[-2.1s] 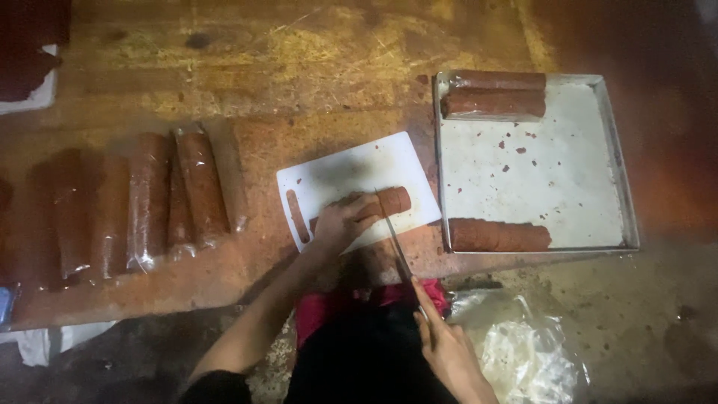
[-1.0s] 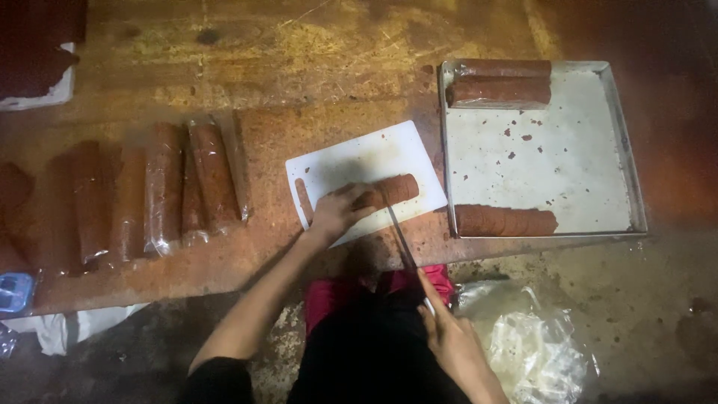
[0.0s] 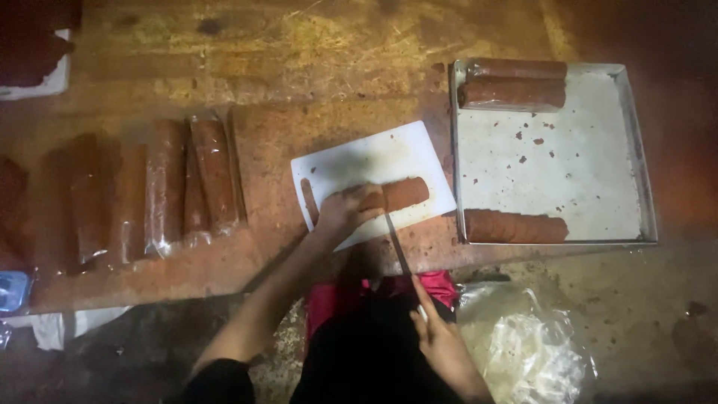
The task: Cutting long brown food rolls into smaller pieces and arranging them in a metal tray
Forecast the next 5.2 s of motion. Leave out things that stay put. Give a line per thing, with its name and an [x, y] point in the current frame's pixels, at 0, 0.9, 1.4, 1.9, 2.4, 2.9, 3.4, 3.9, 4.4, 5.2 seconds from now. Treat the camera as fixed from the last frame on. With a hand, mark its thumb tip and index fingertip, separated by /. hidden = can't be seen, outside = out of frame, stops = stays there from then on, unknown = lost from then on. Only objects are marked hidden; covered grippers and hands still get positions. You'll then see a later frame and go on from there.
white-handled kitchen knife: [401, 254] [366, 181] [406, 268] [376, 230] [378, 255] [380, 260] [342, 202] [382, 276] [332, 206] [449, 194]
left hand: [382, 214]/[379, 192] [375, 213]/[371, 194] [365, 221]/[361, 198] [363, 219]/[363, 202] [361, 219]/[360, 203] [340, 243]/[353, 216] [353, 222]/[351, 205] [338, 233]/[340, 216] [331, 242]/[337, 215] [352, 231]/[338, 202]
right hand: [414, 316]/[417, 279] [372, 228]/[372, 194] [421, 329]/[421, 287] [387, 285]/[386, 245] [388, 306]/[390, 269] [400, 319]/[398, 279] [357, 261]/[357, 228] [403, 336]/[398, 294] [347, 256]/[342, 218] [435, 258]/[449, 223]

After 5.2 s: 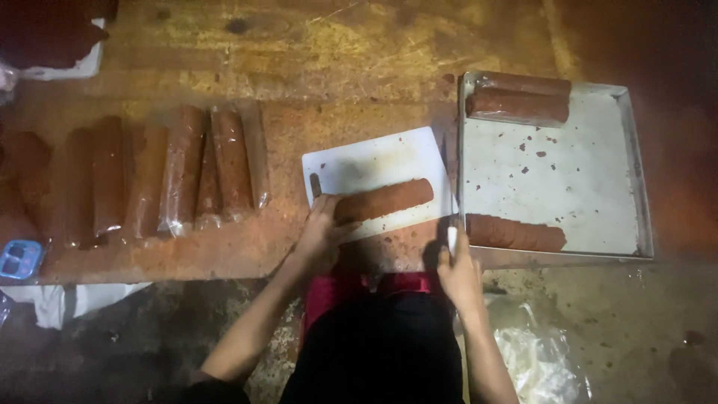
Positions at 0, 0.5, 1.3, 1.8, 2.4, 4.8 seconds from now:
white-handled kitchen knife: [452, 196] [452, 162] stops
brown food roll: [384, 201] [381, 202] [521, 210] stops
brown food roll: [517, 107] [517, 107] [517, 107] [522, 106] [536, 144] [382, 196]
left hand: [357, 227]/[345, 199] [372, 224]/[353, 192] [489, 204]/[490, 187] [396, 235]/[404, 203] [419, 216]/[419, 199] [395, 210]/[387, 176]
right hand: [436, 257]/[451, 224] [413, 212]/[412, 173] [568, 216]/[557, 201] [534, 138]/[538, 100] [525, 154]/[512, 136] [505, 368]/[511, 359]

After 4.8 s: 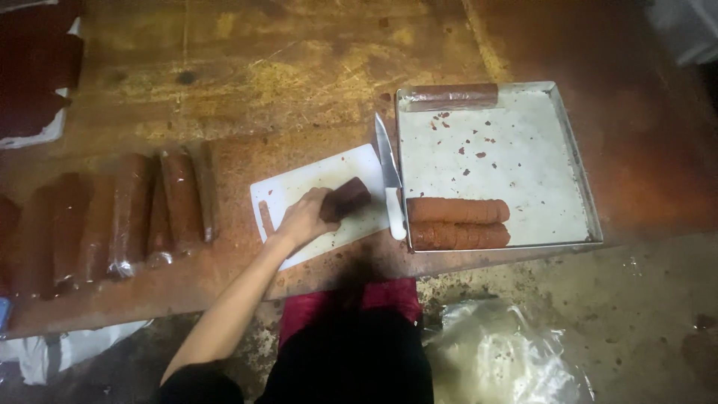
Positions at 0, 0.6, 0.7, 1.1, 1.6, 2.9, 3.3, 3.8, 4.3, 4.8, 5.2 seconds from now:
white-handled kitchen knife: [390, 175] [388, 167] [385, 171] [386, 230] [371, 240] [352, 230] [348, 226] [348, 245] [326, 190] [356, 271] [332, 235]
left hand: [339, 225]/[330, 194] [346, 233]/[338, 201] [345, 232]/[337, 201] [362, 219]/[364, 197] [362, 215]/[365, 203] [353, 218]/[351, 202] [351, 217]/[352, 200] [342, 222]/[340, 203] [342, 219]/[341, 202] [331, 228]/[330, 207] [332, 225]/[332, 206]
right hand: [484, 374]/[491, 365] [386, 222]/[392, 184] [384, 219]/[395, 186] [401, 289]/[409, 264] [386, 300]/[389, 264] [367, 282]/[368, 247] [361, 278]/[362, 244] [369, 308]/[373, 271] [340, 239]/[339, 205] [379, 343]/[381, 299] [352, 299]/[353, 259]

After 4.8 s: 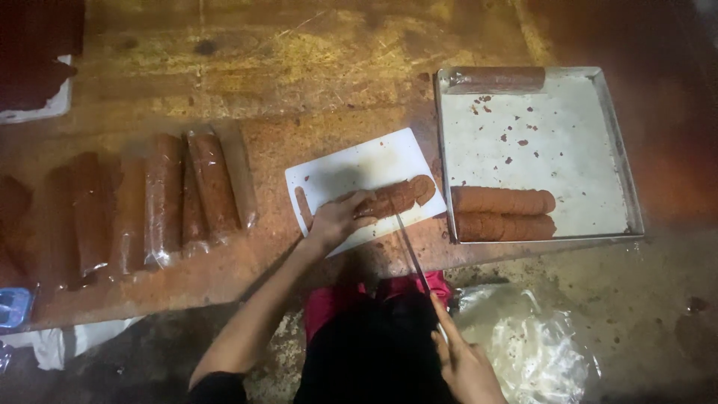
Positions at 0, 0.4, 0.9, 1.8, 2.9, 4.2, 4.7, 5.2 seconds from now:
white-handled kitchen knife: [417, 267] [391, 231] [392, 251] [361, 190] [350, 193] [351, 233] [373, 269] [331, 214]
left hand: [379, 220]/[376, 197] [377, 216]/[377, 196] [375, 211]/[371, 195] [369, 220]/[364, 201] [355, 225]/[353, 206] [341, 232]/[339, 217] [332, 234]/[328, 220] [329, 234]/[323, 216]
right hand: [434, 336]/[435, 293] [404, 292]/[403, 252] [404, 303]/[404, 266] [368, 235]/[365, 201] [358, 241]/[355, 206] [360, 282]/[356, 245] [390, 327]/[383, 283] [336, 263]/[333, 238]

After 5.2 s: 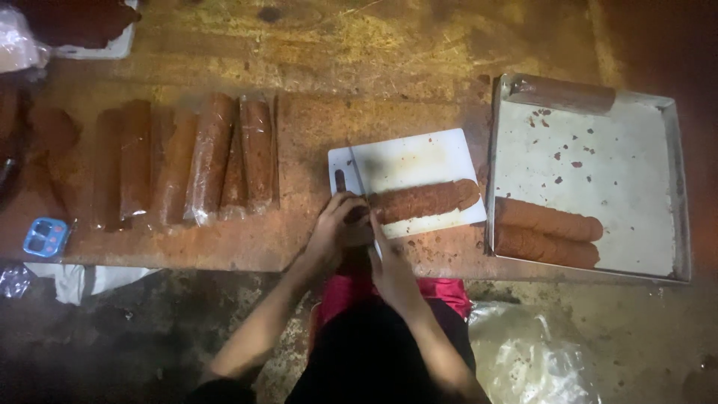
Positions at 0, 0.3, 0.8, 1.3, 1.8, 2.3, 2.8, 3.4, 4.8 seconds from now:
white-handled kitchen knife: [366, 200] [406, 281] [463, 122] [448, 122] stops
brown food roll: [416, 202] [417, 196] [409, 196] [413, 197] [423, 199] [570, 183] [575, 189] [559, 189] [559, 189]
brown food roll: [563, 94] [563, 94] [563, 94] [563, 94] [563, 94] [563, 94] [563, 94] [558, 99] [406, 194]
clear plastic wrapper: [561, 97] [561, 97] [561, 97] [561, 97] [561, 97] [561, 97] [561, 97] [557, 99] [535, 205]
left hand: [368, 219]/[366, 201] [366, 203]/[367, 181] [469, 206]/[467, 175] [457, 206]/[461, 169] [404, 223]/[394, 185] [542, 201]/[527, 171] [574, 198]/[570, 180] [539, 145]/[537, 118] [413, 173]/[401, 171]
right hand: [368, 250]/[369, 224] [419, 338]/[420, 297] [475, 174]/[478, 139] [469, 209]/[459, 183] [450, 214]/[454, 175] [580, 203]/[587, 174] [609, 199]/[603, 179] [551, 120]/[555, 94] [570, 185]/[556, 179]

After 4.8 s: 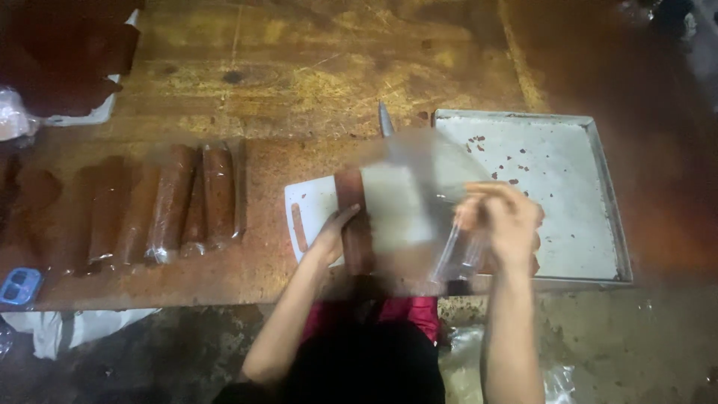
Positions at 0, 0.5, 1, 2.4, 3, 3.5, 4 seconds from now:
white-handled kitchen knife: [394, 151] [394, 151] [394, 151] [415, 255] [411, 263] [393, 216] [412, 280]
clear plastic wrapper: [432, 213] [531, 365] hidden hidden hidden hidden hidden
left hand: [361, 202]/[356, 203] [373, 230]/[361, 206] [375, 239]/[366, 209] [392, 228]/[393, 213] [395, 225]/[396, 216] [394, 221]/[391, 211] [381, 230]/[383, 214]
right hand: [478, 197]/[465, 193] outside unknown

